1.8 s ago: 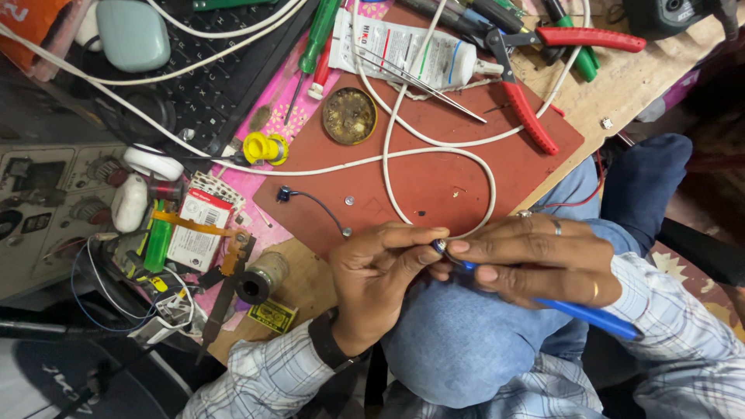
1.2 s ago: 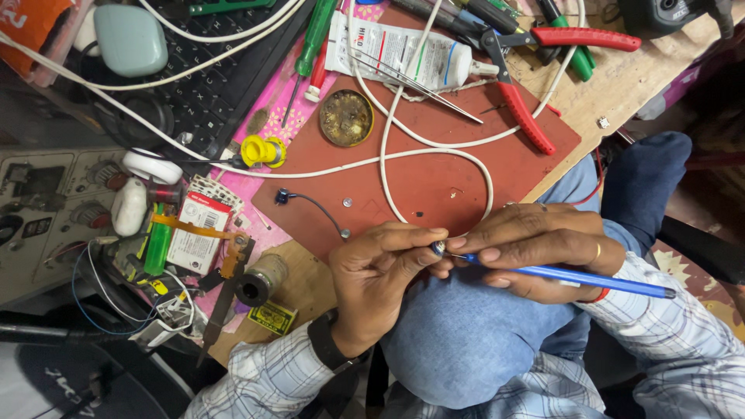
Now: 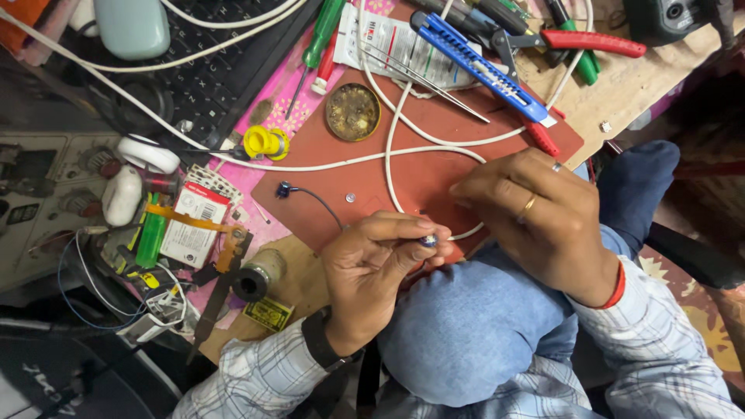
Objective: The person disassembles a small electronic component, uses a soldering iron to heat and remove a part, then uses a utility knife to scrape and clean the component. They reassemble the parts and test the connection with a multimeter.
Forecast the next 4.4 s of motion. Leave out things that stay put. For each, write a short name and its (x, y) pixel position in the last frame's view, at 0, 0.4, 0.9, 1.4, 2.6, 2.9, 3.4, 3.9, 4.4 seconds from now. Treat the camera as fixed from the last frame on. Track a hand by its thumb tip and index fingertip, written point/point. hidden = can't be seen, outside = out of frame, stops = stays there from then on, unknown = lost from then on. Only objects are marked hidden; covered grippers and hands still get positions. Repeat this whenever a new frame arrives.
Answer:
dark blue earbud shell: (426, 243) (430, 247) (430, 249) (433, 251) (437, 246) (437, 245) (439, 245) (437, 237) (442, 235)
small silver speaker driver: (430, 240) (433, 244) (432, 246) (436, 247) hidden hidden (442, 241) (440, 234) (450, 233)
left hand: (420, 245)/(423, 226) (426, 249)/(429, 234) (424, 249)/(429, 233) (429, 253)/(430, 238) (432, 252)/(436, 232) (433, 251)/(438, 231) (434, 249)/(442, 227) (432, 245)/(437, 221) (432, 244)/(442, 220)
right hand: (478, 202)/(464, 184) (491, 238)/(495, 227) (482, 242)/(482, 230) (466, 273)/(478, 261) (471, 245)/(489, 246) (482, 245)/(486, 237) (485, 235)/(489, 222) (481, 190)/(476, 181) (459, 242)/(463, 218)

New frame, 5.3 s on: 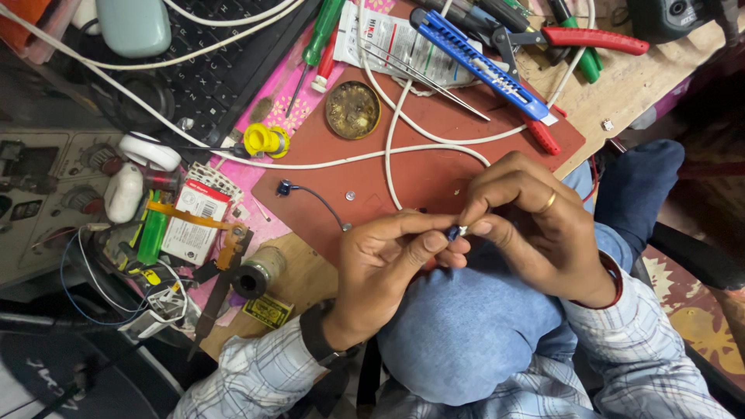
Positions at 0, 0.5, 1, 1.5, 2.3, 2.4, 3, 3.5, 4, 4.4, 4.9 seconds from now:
dark blue earbud shell: (453, 234) (460, 244) (461, 246) (462, 250) (461, 250) (459, 251) (407, 202) (384, 188) (365, 176) stops
small silver speaker driver: (462, 230) (473, 242) (473, 245) (474, 247) (474, 245) (476, 244) (481, 241) (482, 229) (465, 236) (452, 235) (451, 240)
left hand: (436, 237)/(454, 217) (438, 240)/(459, 237) (438, 242)/(455, 244) (441, 251)/(455, 244) (437, 253)/(450, 241) (437, 254)/(450, 242) (389, 218)/(391, 195) (355, 203)/(363, 172) (442, 255)/(441, 220) (441, 246)/(438, 229) (443, 248)/(441, 231)
right hand: (472, 220)/(473, 211) (478, 232)/(471, 236) (474, 234)/(470, 239) (474, 234)/(470, 239) (478, 247)/(479, 233) (479, 247)/(480, 233) (487, 235)/(489, 230) (485, 226)/(492, 223) (470, 233)/(478, 224) (470, 237)/(475, 221) (463, 236)/(472, 217)

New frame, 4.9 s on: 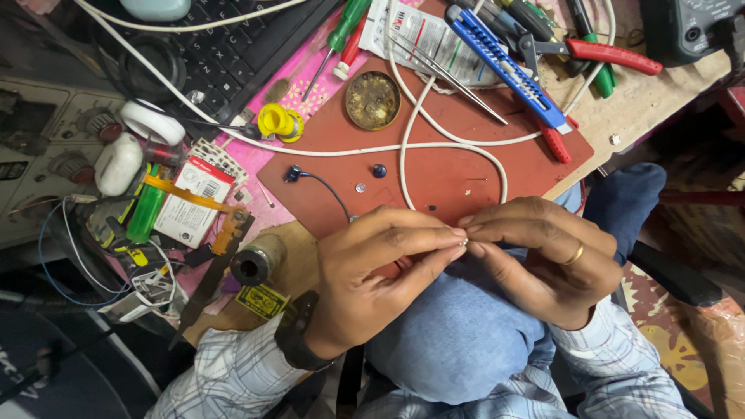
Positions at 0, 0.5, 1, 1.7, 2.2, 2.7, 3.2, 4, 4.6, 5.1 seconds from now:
left hand: (455, 250)/(456, 232) (458, 256)/(460, 239) (452, 255)/(449, 238) (446, 258)/(450, 236) (449, 259)/(451, 237) (452, 260)/(455, 241) (454, 258)/(456, 241) (458, 265)/(442, 224) (455, 263)/(428, 206) (447, 259)/(422, 212)
right hand: (473, 240)/(485, 221) (470, 234)/(486, 229) (515, 255)/(514, 250) (483, 247)/(488, 234) (487, 243)/(487, 232) (517, 236)/(513, 238) (522, 234)/(517, 234) (480, 248)/(487, 231) (477, 248)/(487, 234) (473, 254)/(487, 237)

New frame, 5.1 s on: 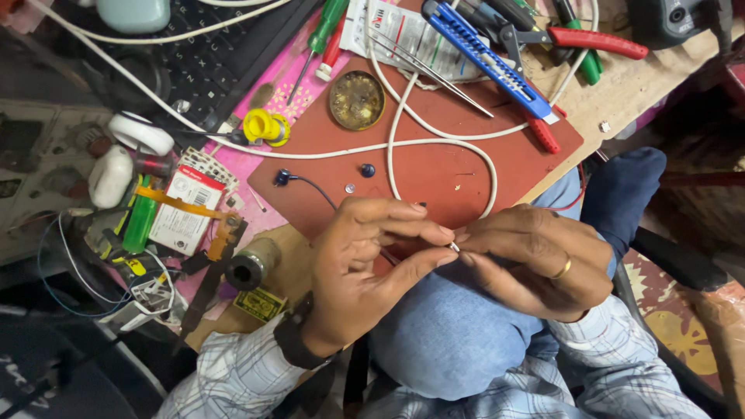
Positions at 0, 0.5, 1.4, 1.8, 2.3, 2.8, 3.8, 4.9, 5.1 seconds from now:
small silver speaker driver: (454, 247) (452, 249) (449, 249) (452, 250) (455, 246) (455, 252) (433, 232) (426, 230) (424, 231)
tiny white ring: hidden hidden hidden hidden hidden (466, 254) (523, 193) (612, 109) (612, 106)
left hand: (438, 255)/(411, 209) (435, 257)/(415, 225) (431, 253)/(411, 227) (430, 253)/(409, 239) (435, 253)/(400, 243) (432, 251)/(397, 237) (419, 239)/(393, 223) (412, 241)/(388, 220) (411, 241)/(385, 222)
right hand: (464, 249)/(476, 232) (460, 244)/(474, 236) (465, 252)/(473, 239) (462, 244)/(473, 235) (465, 242)/(476, 234) (472, 250)/(476, 240) (534, 191)/(536, 191) (627, 113)/(634, 106) (633, 102)/(644, 96)

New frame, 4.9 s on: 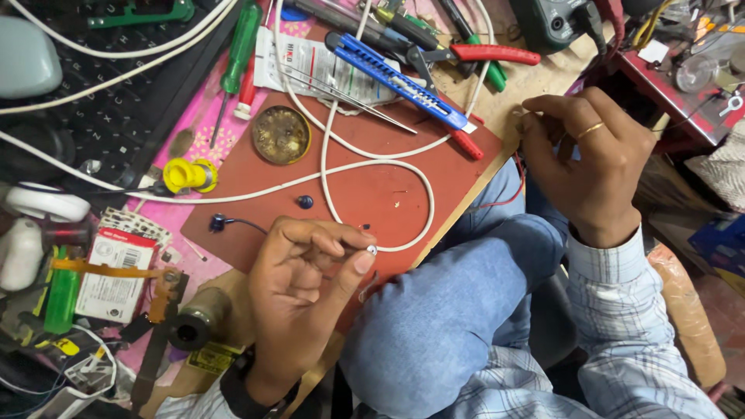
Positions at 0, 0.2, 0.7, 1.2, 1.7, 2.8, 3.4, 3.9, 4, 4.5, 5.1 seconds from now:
small silver speaker driver: (371, 249) (369, 251) (369, 258) (375, 254) (385, 251) (400, 251) (399, 253) stops
left hand: (360, 261)/(333, 246) (359, 262)/(329, 249) (361, 270)/(330, 253) (366, 265)/(339, 249) (375, 261)/(352, 238) (389, 268)/(391, 241) (390, 270)/(386, 244) (390, 268)/(386, 248) stops
right hand: (531, 112)/(535, 105) (534, 102)/(541, 96) (534, 105)/(534, 95) (565, 109)/(563, 110) (398, 260)/(403, 238) (412, 247)/(416, 234) (412, 248)/(416, 236) stops

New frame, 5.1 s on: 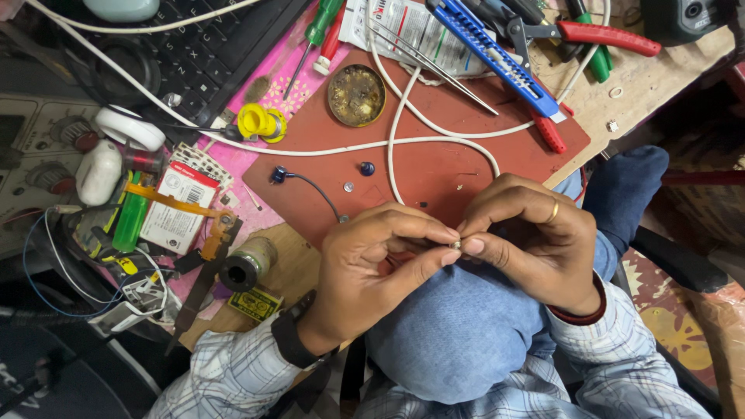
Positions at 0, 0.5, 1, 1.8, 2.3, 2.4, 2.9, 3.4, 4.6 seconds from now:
small silver speaker driver: (456, 244) (458, 245) (456, 246) (452, 248) (462, 263) (463, 260) (461, 254) stops
left hand: (444, 255)/(448, 234) (446, 253)/(452, 236) (446, 252)/(453, 237) (444, 259)/(444, 238) (447, 271)/(449, 257) (447, 266)/(450, 254) (445, 258)/(449, 249) (444, 256)/(448, 244) (443, 256)/(452, 250)
right hand: (466, 242)/(473, 229) (465, 240)/(472, 227) (465, 239)/(474, 224) (467, 247)/(477, 228) (468, 264)/(481, 239) (468, 263)/(483, 237) (469, 260)/(484, 232) (469, 261)/(482, 234) (473, 257)/(490, 228)

